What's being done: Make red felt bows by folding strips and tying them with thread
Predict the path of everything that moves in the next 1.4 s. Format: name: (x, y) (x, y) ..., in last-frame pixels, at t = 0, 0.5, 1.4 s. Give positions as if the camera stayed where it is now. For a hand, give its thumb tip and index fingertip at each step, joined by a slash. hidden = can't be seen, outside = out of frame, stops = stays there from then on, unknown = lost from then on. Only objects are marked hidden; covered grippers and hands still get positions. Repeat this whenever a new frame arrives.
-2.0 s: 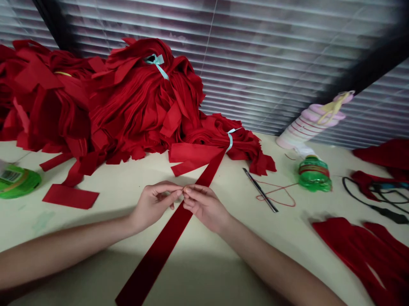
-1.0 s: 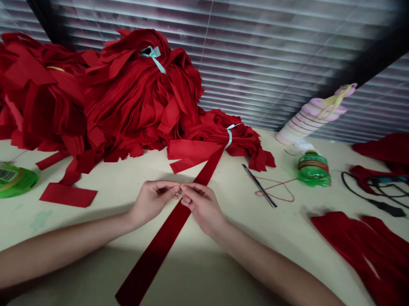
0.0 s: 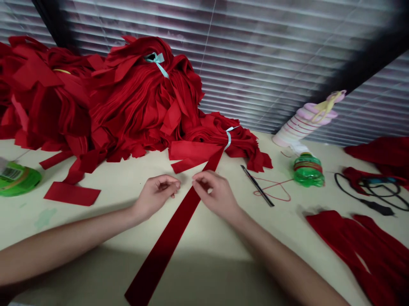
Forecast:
left hand: (181, 185)/(181, 187) (170, 184)/(171, 191) (176, 189)/(178, 171)
right hand: (196, 182)/(193, 180) (233, 161)/(239, 165) (222, 168)/(218, 159)

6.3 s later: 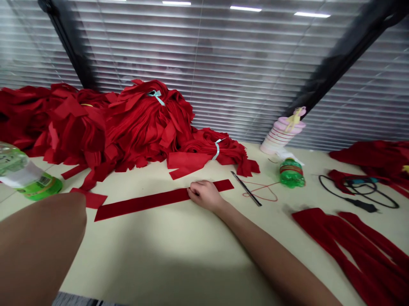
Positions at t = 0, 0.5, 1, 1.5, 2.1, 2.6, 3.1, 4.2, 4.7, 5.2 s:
long red felt strip: (166, 198) (166, 198) (183, 194) (187, 193) (182, 192) (168, 199) (179, 196) (186, 198) (195, 201) (196, 198)
right hand: (190, 189)/(197, 195) (191, 189)/(197, 196) (190, 189)/(196, 196) (190, 189)/(196, 196) (199, 183)/(199, 182) (228, 190)/(224, 183) (244, 174)/(245, 177) (236, 183)/(228, 182) (225, 193)/(219, 181) (208, 196)/(210, 193)

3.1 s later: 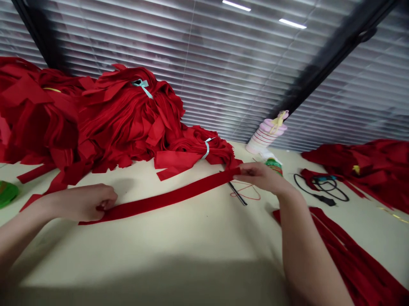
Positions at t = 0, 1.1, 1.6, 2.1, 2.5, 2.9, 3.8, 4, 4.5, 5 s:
long red felt strip: (167, 199) (175, 204) (184, 205) (185, 201) (176, 199) (179, 200) (175, 198) stops
right hand: (234, 176)/(234, 178) (228, 188)/(219, 186) (215, 196)/(209, 184) (198, 198)/(199, 195) (197, 198)/(198, 198) (200, 199)/(197, 198) (191, 205)/(188, 204) (192, 205)/(188, 204) (191, 204)/(188, 204) (175, 213)/(178, 189)

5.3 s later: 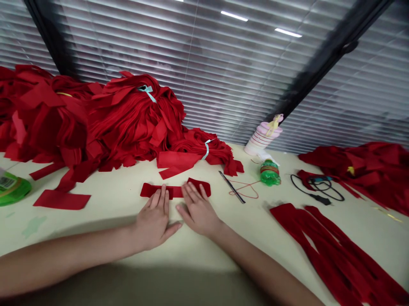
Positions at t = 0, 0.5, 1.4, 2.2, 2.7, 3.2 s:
long red felt strip: (176, 191) (171, 193) (185, 198) (177, 198) (190, 198) (178, 200)
left hand: (181, 224)/(170, 194) (177, 222)/(171, 206) (159, 203)/(163, 205) (169, 230)/(159, 198) (179, 287)/(181, 231) (164, 204)/(163, 200)
right hand: (179, 208)/(180, 187) (179, 209)/(178, 186) (173, 220)/(170, 208) (183, 212)/(171, 205) (184, 212)/(174, 204) (181, 206)/(185, 187)

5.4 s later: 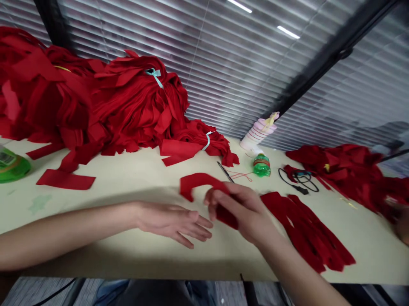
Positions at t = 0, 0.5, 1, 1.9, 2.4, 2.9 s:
long red felt strip: (206, 180) (178, 169) (178, 186) (178, 188) stops
left hand: (197, 215)/(215, 230) (152, 137)/(160, 136) (150, 168)/(147, 165) (175, 245)/(189, 236) (169, 251)/(196, 227) (171, 249)/(199, 228)
right hand: (214, 192)/(207, 201) (211, 194)/(207, 190) (218, 184)/(216, 180) (211, 187)/(208, 187) (187, 263)/(170, 240) (184, 266)/(166, 241)

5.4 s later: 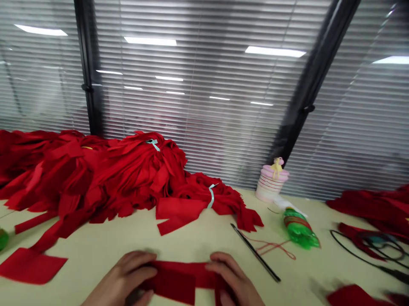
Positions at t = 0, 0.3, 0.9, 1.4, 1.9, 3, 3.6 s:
long red felt strip: (183, 280) (183, 283) (182, 283) (176, 274) (184, 249) (192, 269) (194, 274)
left hand: (149, 287)/(159, 273) (148, 282)/(158, 270) (146, 280)/(158, 272) outside/(191, 304) (179, 260)/(179, 273) (194, 281)/(194, 305) (194, 283)/outside
right hand: (224, 290)/(206, 270) (233, 297)/(210, 282) (227, 297)/(205, 278) (222, 288)/(213, 288) (217, 261)/(220, 264) (203, 280)/(200, 283) (201, 289)/(200, 282)

